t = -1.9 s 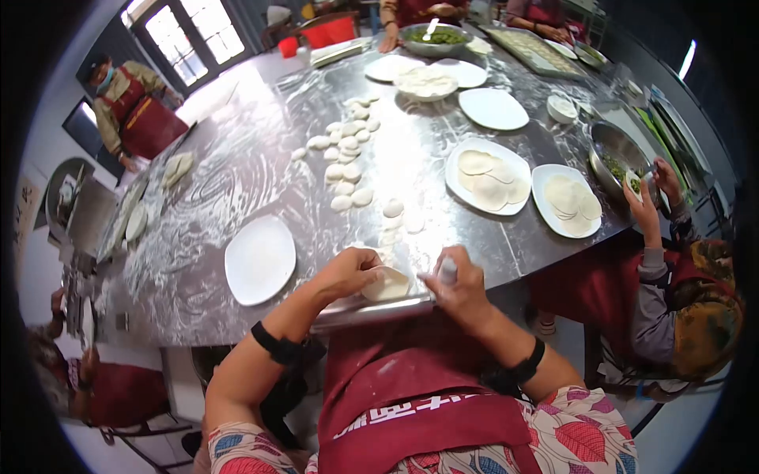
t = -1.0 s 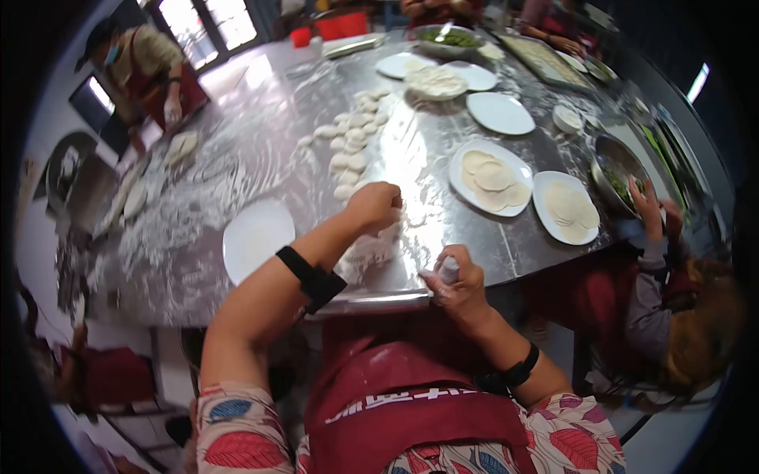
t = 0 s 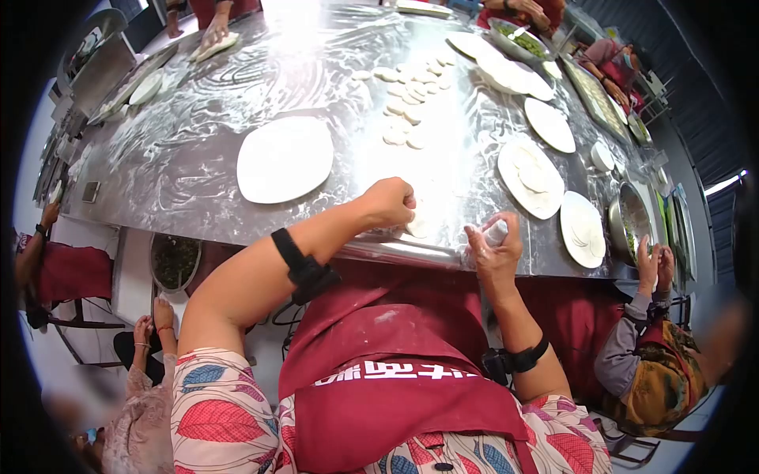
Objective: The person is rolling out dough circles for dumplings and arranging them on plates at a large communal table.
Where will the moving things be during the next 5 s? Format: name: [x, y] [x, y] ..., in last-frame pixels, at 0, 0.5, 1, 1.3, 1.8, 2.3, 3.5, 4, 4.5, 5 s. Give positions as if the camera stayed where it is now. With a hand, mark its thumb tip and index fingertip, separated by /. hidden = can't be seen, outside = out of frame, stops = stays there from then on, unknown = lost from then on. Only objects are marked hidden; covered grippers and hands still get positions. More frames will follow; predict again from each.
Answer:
steel rolling pin with handle: [406, 252] [404, 238] [401, 226] [402, 250] [406, 247] [409, 237] [411, 238] [435, 241] [418, 226] [415, 212]
round dough piece: [419, 224] [419, 222] [420, 211] [418, 219] [419, 222] [427, 219] [420, 217] [540, 181] stops
left hand: [408, 218]/[407, 210] [411, 215]/[414, 209] [414, 207]/[415, 204] [415, 211]/[410, 207] [409, 217]/[408, 217] [420, 217]/[416, 214] [417, 214]/[404, 213] [530, 157]/[519, 151] [374, 67]/[362, 57] [436, 82]/[430, 73]
right hand: [468, 223]/[490, 218] [466, 207]/[489, 200] [460, 181]/[482, 172] [466, 216]/[492, 203] [465, 217]/[491, 206] [465, 199]/[492, 191] [465, 204]/[491, 190] [474, 236]/[496, 217] [465, 229]/[486, 204] [464, 228]/[481, 199]

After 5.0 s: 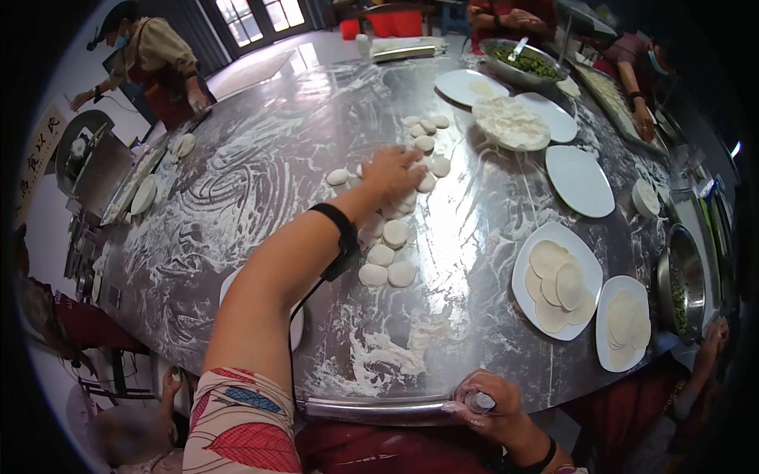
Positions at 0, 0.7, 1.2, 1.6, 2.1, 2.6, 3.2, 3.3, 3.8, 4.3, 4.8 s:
steel rolling pin with handle: [379, 409] [398, 394] [391, 397] [383, 413] [369, 428] [371, 430] [378, 428] [377, 429] [381, 406] [382, 401] [380, 397]
round dough piece: [374, 275] [374, 275] [374, 275] [374, 275] [347, 332] [387, 352] [401, 368] [404, 368] [406, 370] [406, 363] [411, 359]
left hand: [423, 169]/[415, 154] [448, 133]/[432, 114] [443, 250]/[452, 225] [384, 215]/[372, 195] [339, 349]/[329, 331] [387, 376]/[377, 364] [399, 370]/[395, 359] [397, 368]/[393, 357] [398, 377]/[397, 366] [393, 374]/[392, 363] [395, 371]/[396, 362]
right hand: [445, 410]/[463, 386] [450, 422]/[457, 403] [450, 426]/[458, 401] [448, 417]/[460, 392] [448, 409]/[468, 391] [448, 421]/[469, 406] [448, 411]/[471, 397] [447, 409]/[474, 397] [442, 368]/[465, 359] [438, 358]/[461, 348] [436, 355]/[461, 342]

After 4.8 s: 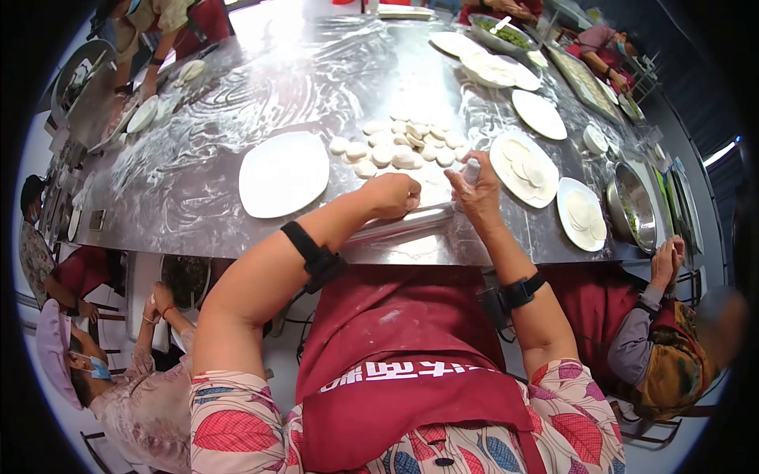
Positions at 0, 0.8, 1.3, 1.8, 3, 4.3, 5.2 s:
steel rolling pin with handle: [401, 224] [402, 229] [405, 224] [403, 220] [401, 252] [412, 247] [410, 231]
round dough piece: [419, 206] [417, 211] [418, 206] [419, 204] [413, 222] [516, 154] [516, 154]
round dough piece: [463, 154] [463, 154] [463, 154] [463, 154] [463, 154] [457, 151] [414, 216]
left hand: [409, 208]/[409, 202] [409, 208]/[405, 205] [417, 209]/[407, 207] [411, 202]/[404, 199] [404, 213]/[404, 210] [456, 139]/[458, 139] [415, 216]/[413, 209]
right hand: [448, 176]/[466, 164] [453, 178]/[472, 168] [448, 172]/[469, 158] [452, 167]/[470, 158] [465, 219]/[483, 212] [465, 224]/[486, 210] [459, 183]/[473, 175]

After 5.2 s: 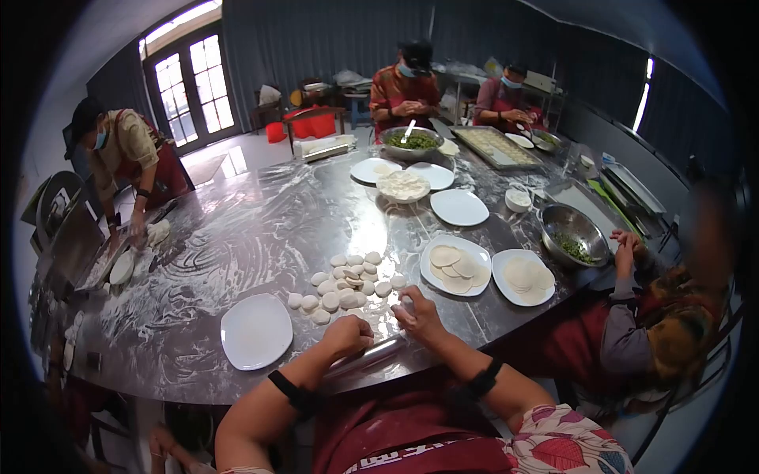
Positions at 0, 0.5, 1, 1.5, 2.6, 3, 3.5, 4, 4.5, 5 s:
steel rolling pin with handle: [365, 358] [362, 373] [362, 365] [363, 352] [369, 364] [366, 355] [367, 356] [358, 354] stops
round dough piece: [369, 344] [370, 350] [369, 345] [368, 328] [370, 342] [371, 335] [373, 335] [373, 333] [369, 331] [365, 331]
left hand: [369, 344]/[367, 338] [363, 347]/[358, 340] [362, 346]/[358, 343] [360, 341]/[359, 338] [365, 345]/[366, 340] [366, 340]/[364, 336] [368, 339]/[367, 335] [368, 334]/[364, 334] [360, 335]/[360, 334] [357, 337]/[350, 338]
right hand: [393, 308]/[402, 298] [403, 332]/[415, 315] [400, 317]/[408, 299] [395, 303]/[394, 288] [404, 322]/[409, 304] [394, 305]/[397, 290] [392, 306]/[395, 289] [385, 297]/[392, 280] stops

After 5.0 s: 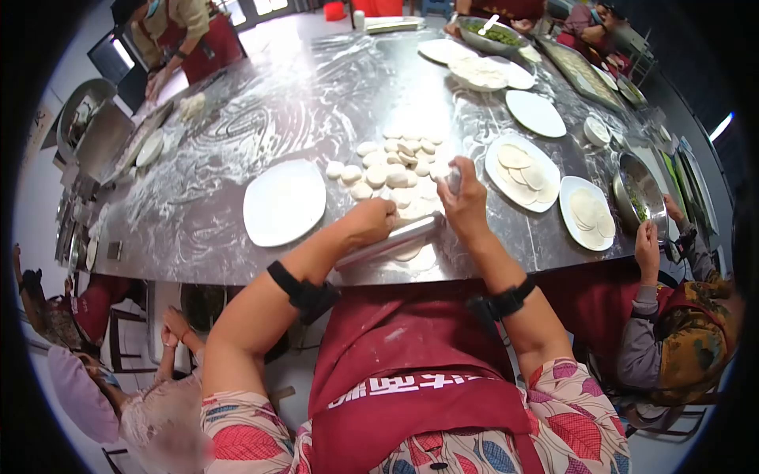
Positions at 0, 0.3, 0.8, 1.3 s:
steel rolling pin with handle: [391, 242] [414, 266] [417, 264] [408, 268]
round dough piece: [409, 218] [426, 234] [544, 169] [544, 169]
left hand: [398, 223]/[390, 223] [426, 215]/[425, 211] [459, 177]/[469, 170] [459, 182]/[468, 175]
right hand: [442, 181]/[455, 164] [464, 250]/[481, 227] [462, 246]/[480, 222] [461, 231]/[479, 212]

